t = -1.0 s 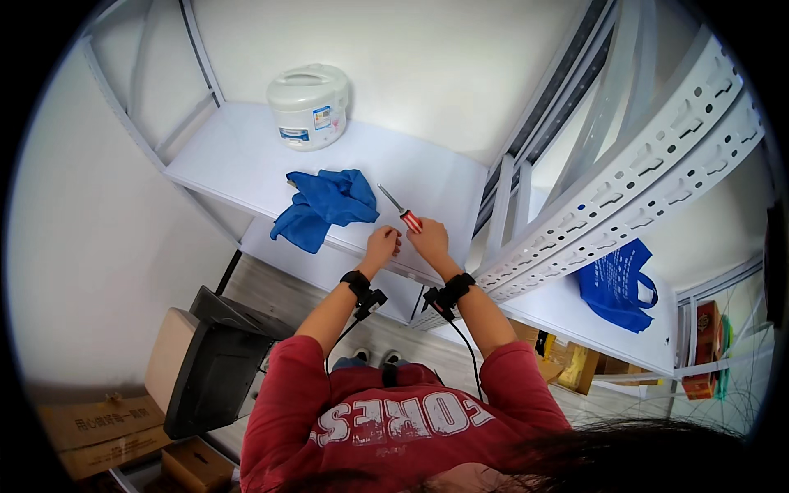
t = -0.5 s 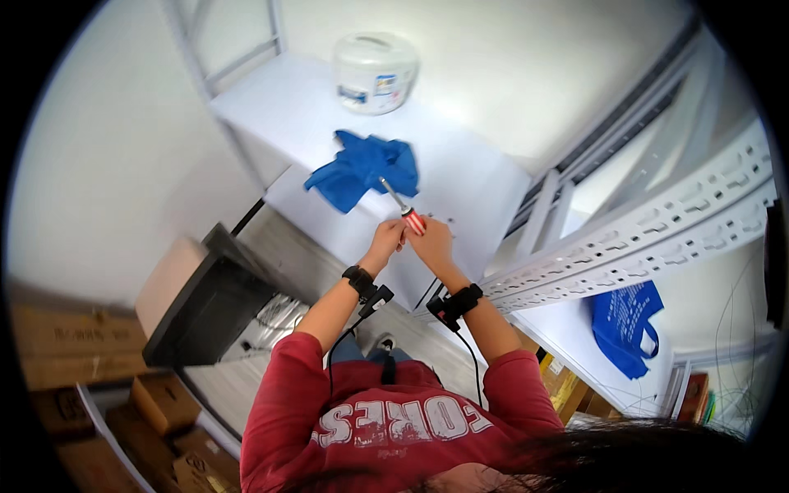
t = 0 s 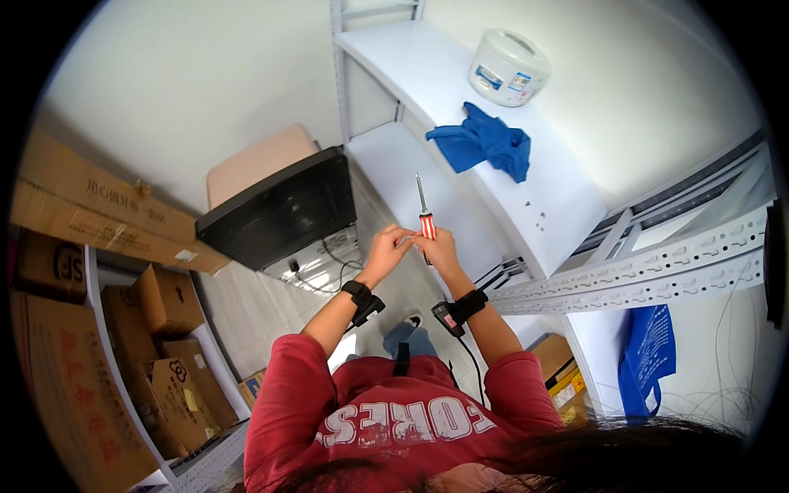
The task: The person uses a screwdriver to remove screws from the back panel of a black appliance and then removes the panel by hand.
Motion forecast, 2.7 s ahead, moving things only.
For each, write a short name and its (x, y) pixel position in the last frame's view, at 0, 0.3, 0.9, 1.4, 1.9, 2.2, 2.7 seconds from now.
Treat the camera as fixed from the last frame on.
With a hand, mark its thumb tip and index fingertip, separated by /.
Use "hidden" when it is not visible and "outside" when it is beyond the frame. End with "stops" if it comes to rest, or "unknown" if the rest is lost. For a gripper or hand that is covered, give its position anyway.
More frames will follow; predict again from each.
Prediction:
screwdriver with red and white striped handle: (425, 216) (378, 257) (347, 269) (367, 266) (374, 300) (375, 303) (380, 300)
left hand: (412, 240)/(413, 232) (363, 285)/(361, 282) (342, 302)/(337, 300) (348, 288)/(346, 286) (331, 271)/(331, 271) (332, 272)/(332, 273) (339, 273)/(338, 272)
right hand: (415, 237)/(417, 238) (367, 280)/(370, 281) (343, 294)/(347, 295) (359, 295)/(368, 295) (373, 321)/(391, 317) (373, 324)/(392, 320) (379, 323)/(393, 317)

